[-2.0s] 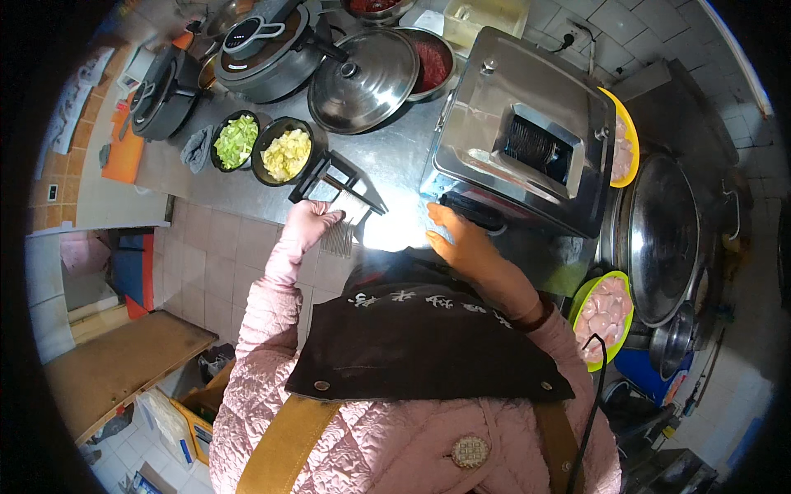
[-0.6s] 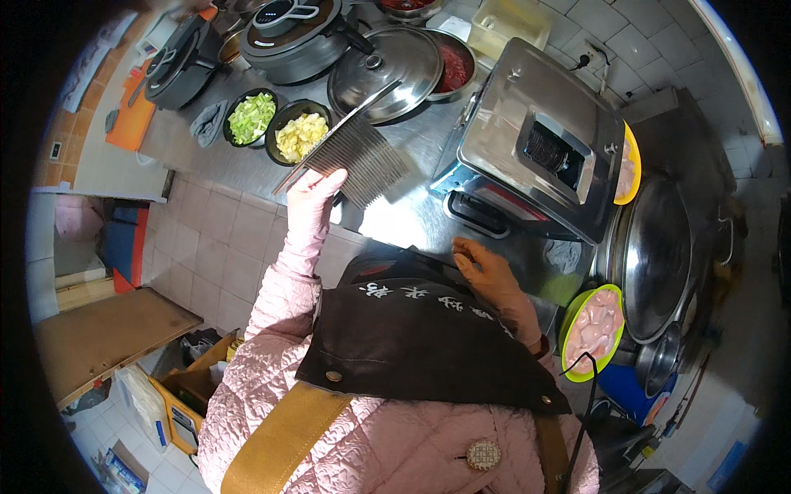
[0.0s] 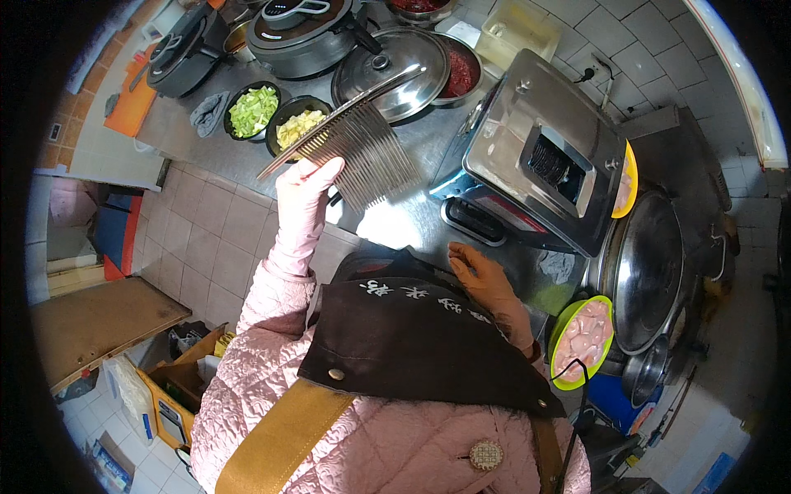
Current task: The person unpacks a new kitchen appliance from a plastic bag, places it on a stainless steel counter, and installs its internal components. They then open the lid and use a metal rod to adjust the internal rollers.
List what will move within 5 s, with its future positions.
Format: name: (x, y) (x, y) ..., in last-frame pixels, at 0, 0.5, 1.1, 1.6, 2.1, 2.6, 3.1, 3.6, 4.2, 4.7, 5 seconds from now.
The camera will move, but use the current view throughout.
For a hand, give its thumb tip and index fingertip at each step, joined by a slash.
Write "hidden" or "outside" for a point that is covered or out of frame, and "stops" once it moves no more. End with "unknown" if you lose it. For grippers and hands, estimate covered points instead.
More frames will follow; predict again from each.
metal comb with rod: (365, 148) (379, 149) (383, 355) (370, 160) (398, 198) (394, 190) (413, 197) stops
metal comb with rod: (365, 148) (379, 149) (383, 355) (370, 160) (398, 198) (394, 190) (413, 197) stops
left hand: (333, 168)/(334, 151) (344, 158)/(351, 145) (271, 233)/(284, 231) (357, 163)/(358, 157) (385, 207)/(384, 202) (378, 199)/(382, 217) (484, 93)/(497, 75) (507, 85)/(518, 80) (508, 85)/(512, 78) stops
right hand: (454, 263)/(454, 248) (457, 264)/(458, 248) (452, 264)/(453, 247) (454, 264)/(455, 249) (457, 267)/(459, 253) (516, 277)/(508, 258) (604, 156)/(615, 153) (602, 143)/(614, 157) (601, 149)/(602, 162) (600, 148)/(608, 157) (602, 148)/(610, 164)

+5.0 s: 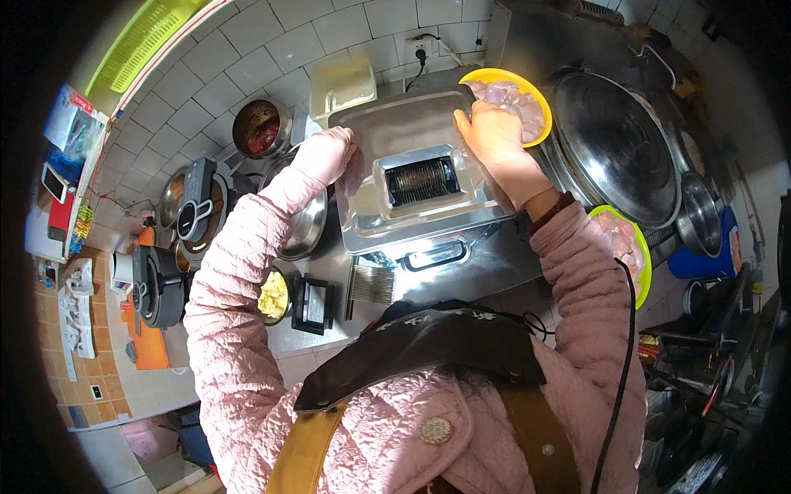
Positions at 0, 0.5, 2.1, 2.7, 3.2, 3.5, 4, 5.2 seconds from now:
left hand: (350, 148)/(342, 145) (346, 143)/(342, 141) (351, 152)/(358, 137) (336, 155)/(353, 135) (346, 152)/(348, 136) (354, 146)/(331, 142) (345, 153)/(356, 135) (349, 151)/(348, 140)
right hand: (457, 114)/(479, 116) (457, 114)/(475, 118) (463, 115)/(476, 105) (463, 118)/(475, 109) (461, 119)/(472, 111) (462, 119)/(465, 108) stops

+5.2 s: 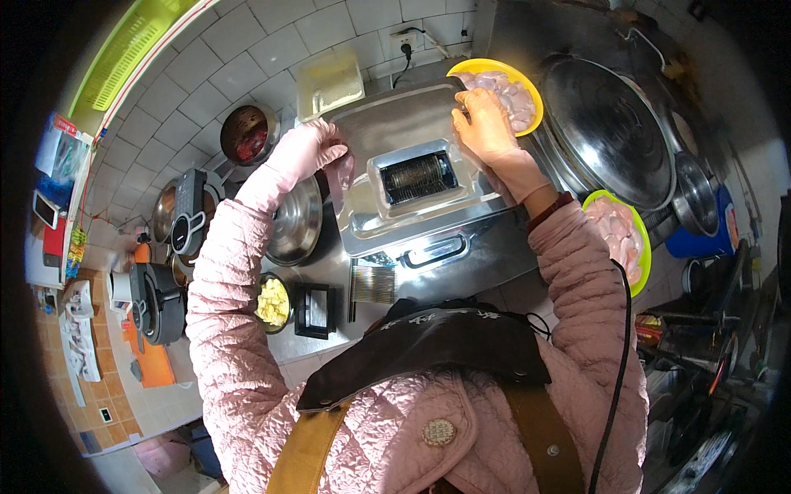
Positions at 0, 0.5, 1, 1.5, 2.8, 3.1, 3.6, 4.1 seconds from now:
small metal thumb screw: (337, 144) (329, 145) (312, 146) (291, 186) hidden hidden hidden (342, 262)
small metal thumb screw: (463, 110) (463, 109) (466, 111) (465, 110) (467, 109) (464, 104) (464, 90) hidden
left hand: (342, 152)/(339, 140) (336, 143)/(318, 137) (317, 150)/(308, 154) (293, 193)/(293, 189) (332, 257)/(332, 254) (337, 260)/(329, 248) (339, 266)/(331, 250) (331, 264)/(324, 253)
right hand: (456, 112)/(460, 98) (457, 113)/(462, 100) (453, 109)/(461, 98) (456, 110)/(462, 98) (460, 111)/(458, 98) (456, 111)/(462, 104) (470, 96)/(458, 92) (534, 184)/(534, 175)

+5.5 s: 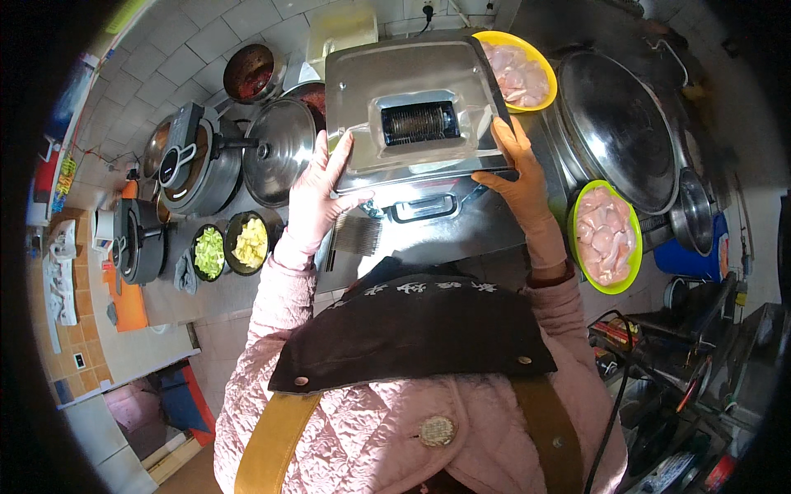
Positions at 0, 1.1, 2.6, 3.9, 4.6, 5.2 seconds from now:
steel meat slicer lid: (417, 114) (415, 113) (408, 86) (511, 262) (262, 309) (185, 307)
left hand: (368, 198)/(352, 137) (338, 133)/(325, 111) (344, 95)/(321, 66) (433, 284)/(483, 262) (302, 359)/(319, 331) (253, 346)/(246, 310)
right hand: (473, 179)/(497, 124) (506, 116)/(505, 95) (504, 106)/(500, 83) (545, 257)/(541, 239) (490, 229)/(476, 231) (472, 224)/(461, 229)

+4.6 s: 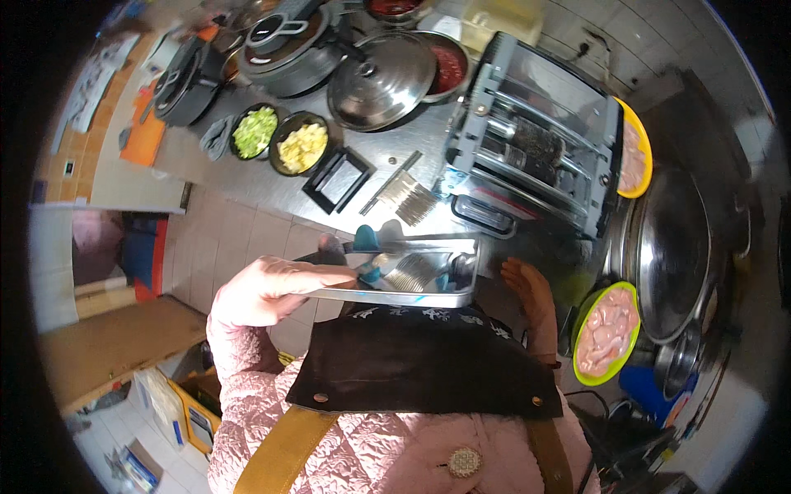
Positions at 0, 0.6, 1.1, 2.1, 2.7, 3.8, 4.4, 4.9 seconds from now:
metal comb with rod: (404, 195) (404, 195) (404, 195) (404, 195) (404, 203) (452, 260) (463, 257) (406, 216)
metal comb with rod: (404, 195) (404, 195) (404, 195) (404, 195) (404, 203) (452, 260) (463, 257) (406, 216)
steel meat slicer lid: (389, 269) (233, 187) (263, 142) (309, 144) (313, 137) stops
left hand: (309, 296)/(348, 281) (257, 251)/(275, 213) (277, 200)/(293, 164) (340, 196)/(345, 168) (377, 207)/(373, 195) (417, 241)/(459, 230) (408, 230)/(449, 212) (360, 208)/(371, 179)
right hand: (527, 268)/(513, 261) (514, 253)/(500, 251) (519, 265)/(507, 263) (523, 262)/(510, 259) (521, 268)/(508, 264) (450, 285)/(447, 251) (535, 220)/(532, 192) (546, 128)/(545, 120)

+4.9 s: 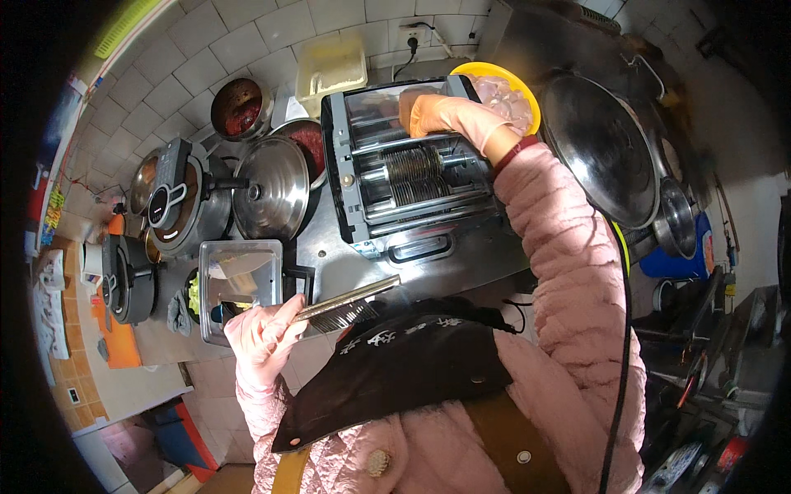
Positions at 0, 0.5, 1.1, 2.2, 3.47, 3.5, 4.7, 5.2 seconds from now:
metal comb with rod: (342, 309) (343, 301) (341, 300) (344, 294) (418, 275) (417, 273) (300, 231) (300, 234)
metal comb with rod: (342, 309) (343, 301) (341, 300) (344, 294) (418, 275) (417, 273) (402, 148) (402, 148)
left hand: (308, 322)/(300, 298) (311, 314)/(302, 291) (310, 312)/(301, 291) (311, 305)/(304, 283) (390, 267)/(392, 243) (382, 266)/(382, 242) (258, 251)/(244, 234) (261, 253)/(247, 236)
right hand: (417, 142)/(413, 135) (422, 151)/(421, 144) (420, 150)/(422, 144) (474, 150)/(473, 149) (429, 265)/(409, 264) (429, 267)/(409, 267) (405, 137)/(397, 127) (412, 135)/(409, 124)

